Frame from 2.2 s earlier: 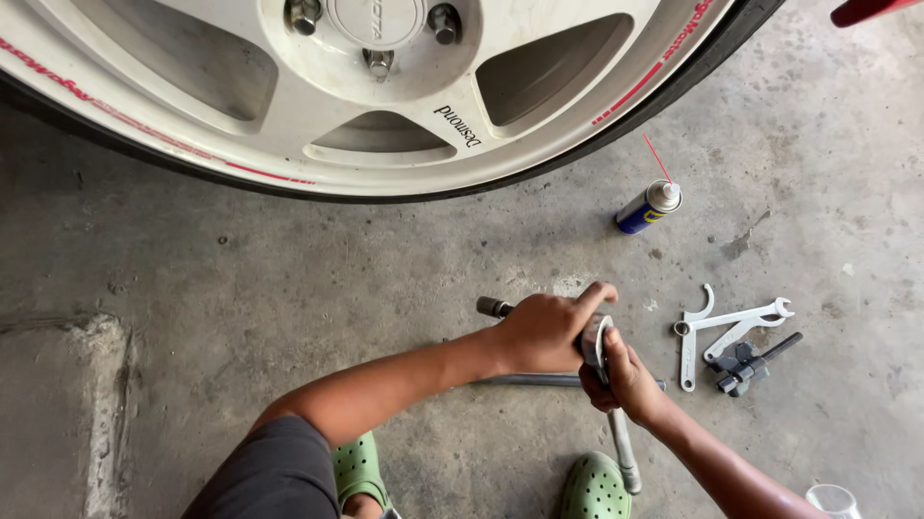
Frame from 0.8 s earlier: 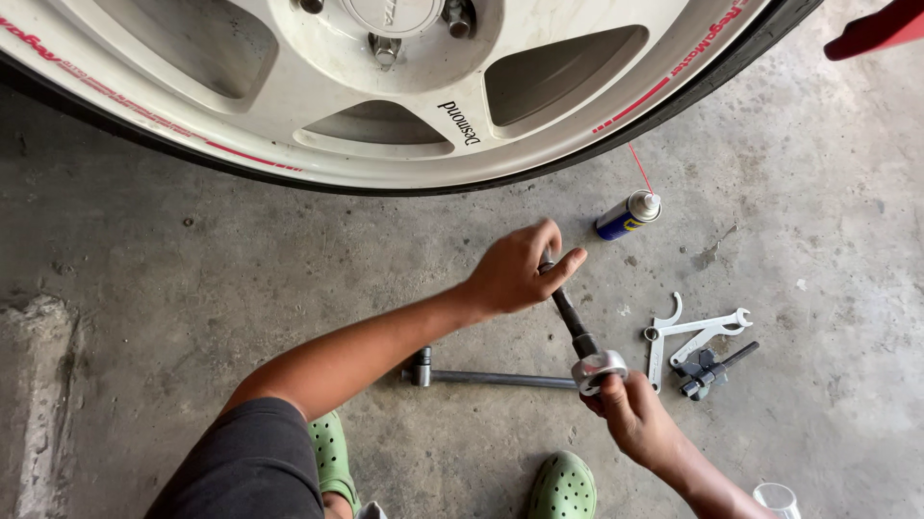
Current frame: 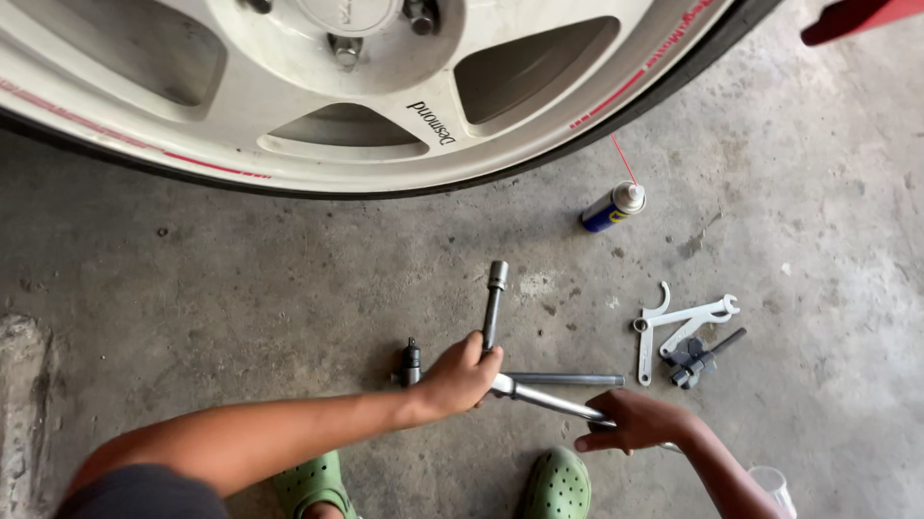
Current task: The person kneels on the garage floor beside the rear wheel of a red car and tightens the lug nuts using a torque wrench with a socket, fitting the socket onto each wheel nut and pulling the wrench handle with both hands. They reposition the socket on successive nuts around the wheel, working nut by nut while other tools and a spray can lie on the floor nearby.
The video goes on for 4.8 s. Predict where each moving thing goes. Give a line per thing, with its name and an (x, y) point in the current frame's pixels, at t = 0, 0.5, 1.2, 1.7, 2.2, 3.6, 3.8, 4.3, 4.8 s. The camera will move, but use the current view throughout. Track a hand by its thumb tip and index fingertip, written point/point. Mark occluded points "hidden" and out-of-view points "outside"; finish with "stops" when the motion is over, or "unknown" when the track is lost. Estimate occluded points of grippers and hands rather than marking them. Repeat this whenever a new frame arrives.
chrome torque wrench with socket extension: (575, 409) (531, 290) (471, 174) (463, 182) (516, 168) (571, 142) (517, 184) (523, 215) (521, 214)
left hand: (498, 358)/(489, 374) (334, 232)/(343, 250) (242, 166)/(269, 204) (251, 157)/(279, 190) (313, 155)/(322, 178) (407, 169)/(424, 194) (405, 183)/(401, 201) (424, 213)/(423, 233) (427, 206)/(432, 222)
right hand: (569, 442)/(594, 426) (581, 317)/(622, 290) (570, 205)/(634, 159) (527, 206)/(590, 171) (581, 154)/(644, 172) (613, 148)/(629, 146) (527, 195)/(539, 191) (538, 235)/(553, 228) (531, 235)/(544, 228)

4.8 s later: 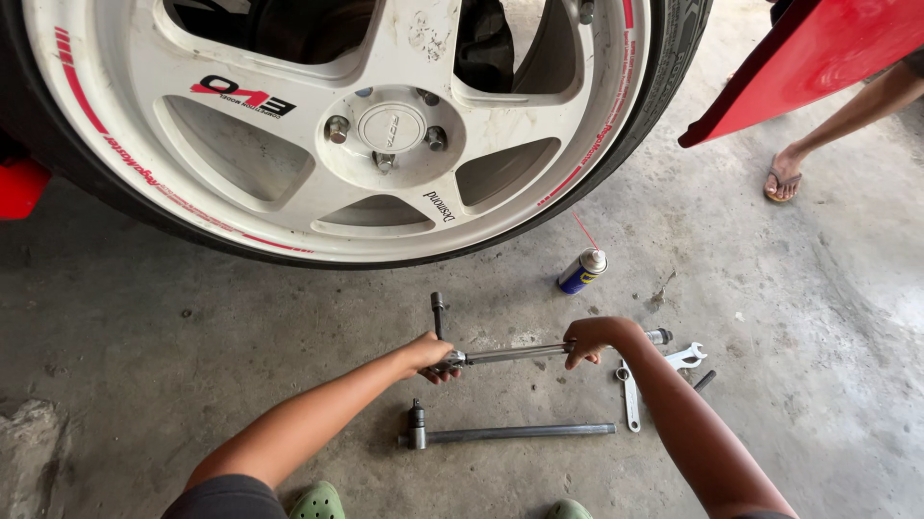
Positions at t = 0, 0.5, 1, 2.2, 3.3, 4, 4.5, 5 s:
chrome torque wrench with socket extension: (552, 349) (544, 326) (525, 328) stops
left hand: (452, 347)/(458, 363) (433, 317)/(436, 333) (410, 324)/(413, 337) (411, 330)/(410, 344) (408, 335)/(408, 349) stops
right hand: (566, 371)/(577, 361) (567, 349)/(583, 341) (550, 349)/(565, 341) stops

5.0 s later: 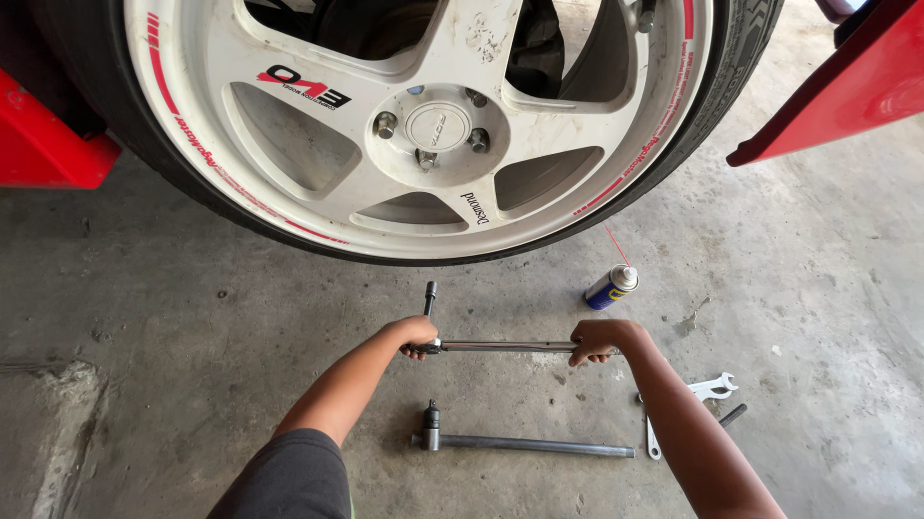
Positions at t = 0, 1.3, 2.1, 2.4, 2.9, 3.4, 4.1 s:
chrome torque wrench with socket extension: (544, 346) (544, 347) (538, 347) (539, 346) (512, 344) (486, 342) (492, 361)
left hand: (430, 343)/(427, 355) (430, 345)/(427, 357) (423, 348)/(420, 358) (425, 350)/(418, 361) (400, 348)/(393, 362) (376, 355)/(359, 367) (395, 360)/(372, 374)
right hand: (569, 367)/(584, 363) (568, 367)/(582, 362) (563, 367)/(577, 361) (566, 365)/(577, 359) (545, 364)/(554, 356) (517, 358)/(528, 350) (535, 366)/(540, 365)

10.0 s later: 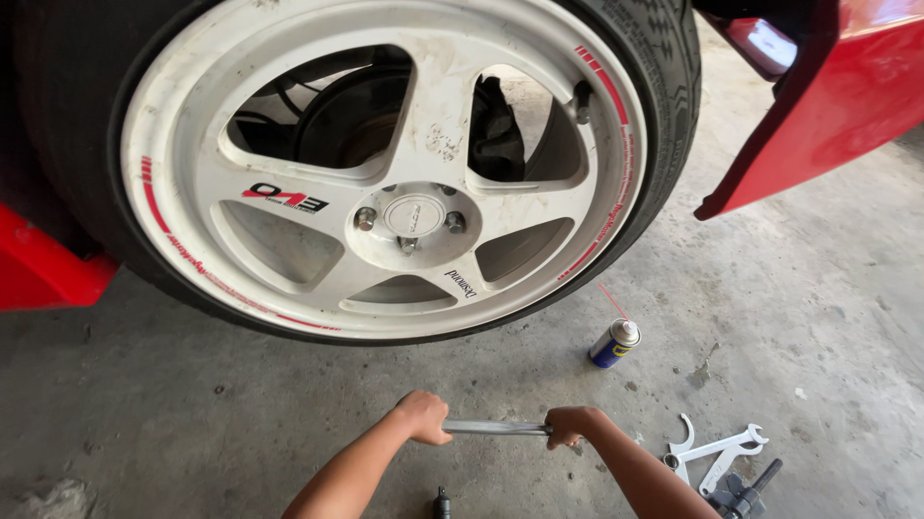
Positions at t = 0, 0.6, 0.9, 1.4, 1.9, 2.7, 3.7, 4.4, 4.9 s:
chrome torque wrench with socket extension: (508, 428) (512, 434) (515, 438) (515, 444) (511, 446) (558, 409) (581, 452) (557, 474) (570, 484)
left hand: (446, 437)/(431, 425) (449, 443)/(434, 433) (451, 445)/(439, 437) (452, 450)/(442, 441) (455, 453)/(445, 441) (463, 461)/(444, 433) (486, 426)/(486, 433) (460, 421)/(439, 467) (463, 434)/(447, 474)
right hand: (546, 453)/(556, 447) (554, 453)/(550, 442) (557, 446)/(551, 440) (551, 455)/(547, 444) (542, 459)/(540, 447) (567, 399)/(578, 401) (602, 456)/(610, 443) (563, 459)/(585, 466) (563, 466)/(599, 483)

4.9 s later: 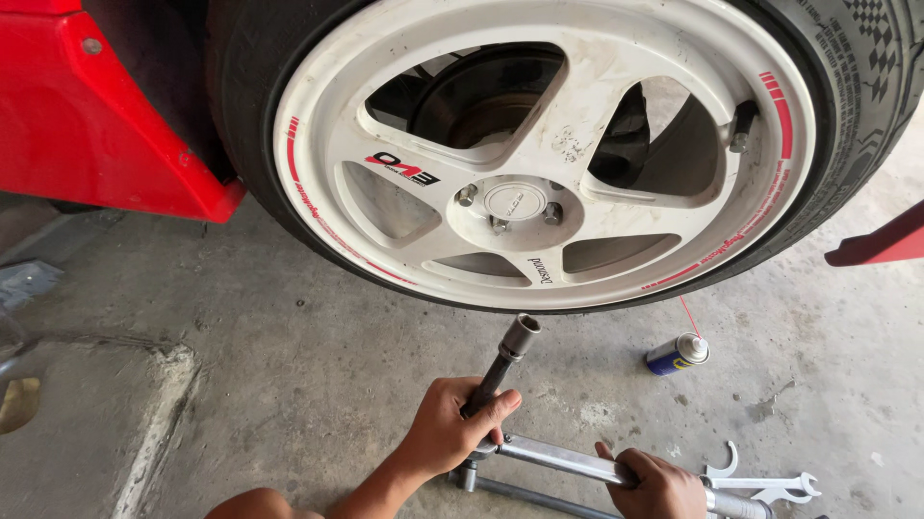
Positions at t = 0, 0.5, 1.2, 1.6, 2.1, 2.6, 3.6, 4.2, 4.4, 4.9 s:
chrome torque wrench with socket extension: (603, 470) (605, 470) (586, 448) (594, 457) (597, 463) (598, 466) (602, 472) stops
left hand: (515, 400)/(492, 429) (523, 401)/(500, 430) (522, 388)/(504, 415) stops
right hand: (597, 450)/(629, 476) (599, 453)/(627, 474) (596, 433)/(616, 445) (605, 446)/(625, 456) (602, 450)/(623, 461) (605, 458)/(627, 468) (606, 463)/(626, 473) stops

